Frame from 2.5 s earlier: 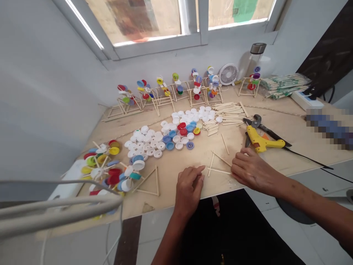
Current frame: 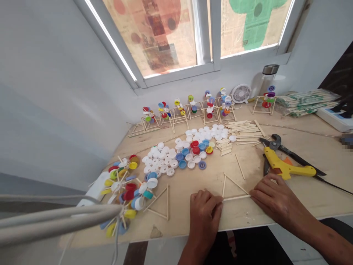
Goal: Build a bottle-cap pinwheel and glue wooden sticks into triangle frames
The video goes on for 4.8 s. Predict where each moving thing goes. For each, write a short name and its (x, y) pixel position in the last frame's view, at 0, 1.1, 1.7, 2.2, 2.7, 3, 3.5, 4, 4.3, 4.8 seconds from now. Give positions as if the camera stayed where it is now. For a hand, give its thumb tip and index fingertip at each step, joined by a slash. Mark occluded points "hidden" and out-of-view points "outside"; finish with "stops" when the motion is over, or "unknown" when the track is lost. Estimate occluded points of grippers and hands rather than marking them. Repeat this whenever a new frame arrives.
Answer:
yellow hot glue gun: (282, 167) (282, 167) (278, 165) (283, 162) (298, 198) (292, 214) (286, 213) stops
wooden stick: (236, 197) (237, 197) (246, 197) (246, 198) (242, 191) stops
left hand: (218, 203)/(224, 205) (224, 203)/(228, 199) (242, 201)/(245, 201) (238, 199)/(242, 202) (234, 194)/(238, 198) stops
right hand: (256, 195)/(253, 201) (256, 194)/(254, 200) (291, 172)/(282, 159) (289, 169)/(284, 160) (293, 207)/(291, 201) (288, 223)/(293, 226) (281, 220)/(287, 223) stops

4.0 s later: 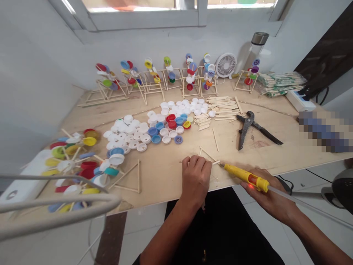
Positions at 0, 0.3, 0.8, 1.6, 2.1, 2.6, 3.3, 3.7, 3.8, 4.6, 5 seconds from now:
yellow hot glue gun: (247, 177) (248, 178) (248, 178) (250, 179) (250, 180) (254, 180) (244, 190) (227, 185) (224, 183) stops
wooden stick: (215, 163) (215, 163) (215, 163) (217, 164) (217, 164) (217, 166) (209, 169) stops
left hand: (209, 165)/(210, 170) (208, 165)/(210, 169) (208, 166)/(211, 169) (211, 166)/(213, 170) (212, 167)/(214, 170) (212, 168)/(213, 172) (194, 178)/(197, 175) (189, 170)/(197, 167) (191, 166)/(199, 164) (195, 164)/(201, 165) (196, 164)/(200, 164)
right hand: (243, 183)/(246, 184) (244, 184)/(246, 185) (244, 184)/(246, 185) (246, 185)/(248, 187) (246, 185)/(248, 186) (249, 186)/(254, 190) (238, 196)/(236, 191) (224, 192)/(228, 194) (221, 189)/(225, 192) (219, 187)/(224, 190) (219, 187)/(226, 191)

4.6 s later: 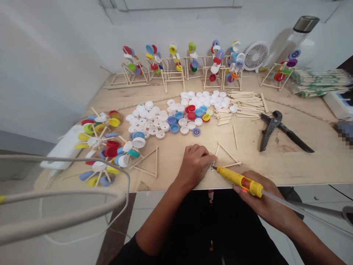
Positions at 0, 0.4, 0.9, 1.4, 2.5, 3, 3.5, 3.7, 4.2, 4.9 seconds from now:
yellow hot glue gun: (240, 181) (240, 182) (240, 181) (240, 182) (241, 184) (256, 187) outside (297, 142) (285, 135) (288, 140)
wooden stick: (228, 166) (228, 166) (228, 166) (228, 166) (228, 166) (228, 166) (228, 166) (228, 166) (228, 166) (218, 168)
right hand: (237, 186)/(241, 191) (237, 186)/(244, 192) (237, 186)/(245, 192) (236, 186)/(245, 193) (236, 188)/(242, 194) (248, 193)/(248, 193) (324, 161)/(333, 147) (298, 147)/(295, 140) (289, 141)/(289, 133) (224, 169)/(223, 168)

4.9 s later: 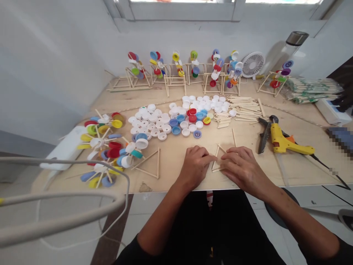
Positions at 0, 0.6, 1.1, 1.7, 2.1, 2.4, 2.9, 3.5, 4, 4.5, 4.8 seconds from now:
wooden stick: (219, 169) (219, 167) (218, 167) (223, 166) (228, 165) stops
left hand: (211, 160)/(219, 160) (210, 160)/(218, 160) (210, 160)/(218, 161) (209, 160)/(218, 160) (209, 171)/(215, 168) (209, 172)/(214, 170) (211, 171)/(214, 171) (209, 171)/(214, 173) (210, 170)/(214, 173) (209, 171)/(214, 174) (207, 169)/(213, 165)
right hand: (224, 170)/(223, 169) (225, 168)/(223, 167) (224, 166)/(222, 166) (231, 167)/(228, 164) (249, 170)/(246, 166) (246, 168)/(242, 165) (245, 167)/(241, 165) (244, 166)/(241, 166) (244, 165)/(241, 166) (245, 166)/(241, 166) (250, 168)/(246, 163)

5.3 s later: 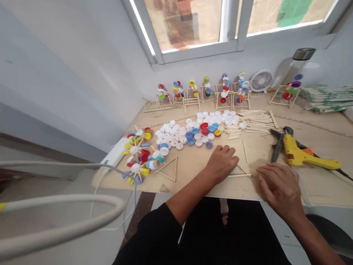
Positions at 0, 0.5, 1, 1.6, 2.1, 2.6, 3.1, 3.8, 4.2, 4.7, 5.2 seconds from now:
glued wooden stick frame: (239, 170) (202, 169) (180, 168) (181, 169) (177, 167) (174, 168) stops
wooden stick: (239, 175) (202, 161) (186, 170) (187, 169) (183, 167) stops
wooden stick: (245, 151) (245, 151) (245, 151) (245, 151) (245, 151) (245, 151) (245, 151) (231, 156) (229, 171) stops
left hand: (234, 161)/(232, 163) (190, 160)/(191, 165) (170, 167)/(172, 168) (180, 183)/(186, 179) (174, 180)/(180, 178) (175, 184)/(179, 177) (217, 170)/(223, 167) (217, 168)/(223, 160) (225, 171)/(225, 173) stops
right hand: (261, 177)/(258, 172) (259, 178)/(257, 173) (258, 178)/(256, 173) (258, 179)/(256, 173) (257, 178)/(256, 174) (257, 178)/(255, 173) (258, 170)/(254, 167) (241, 160)/(242, 164) (235, 170)/(236, 172) (234, 169)/(233, 171) (234, 169)/(233, 171)

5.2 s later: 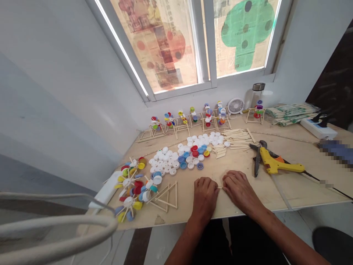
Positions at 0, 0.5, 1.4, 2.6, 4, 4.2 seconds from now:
wooden stick: (220, 188) (221, 185) (221, 184) (209, 178) (212, 183) (213, 183)
wooden stick: hidden hidden hidden (221, 176) (220, 183) (221, 184)
left hand: (217, 188)/(217, 189) (218, 187)/(218, 188) (217, 186)/(218, 189) (207, 183)/(208, 184) (210, 190)/(213, 188) (210, 191)/(213, 189)
right hand: (225, 185)/(224, 187) (225, 186)/(226, 187) (227, 183)/(227, 182) (227, 176)/(229, 179) (228, 188)/(228, 191) (228, 188)/(228, 191)

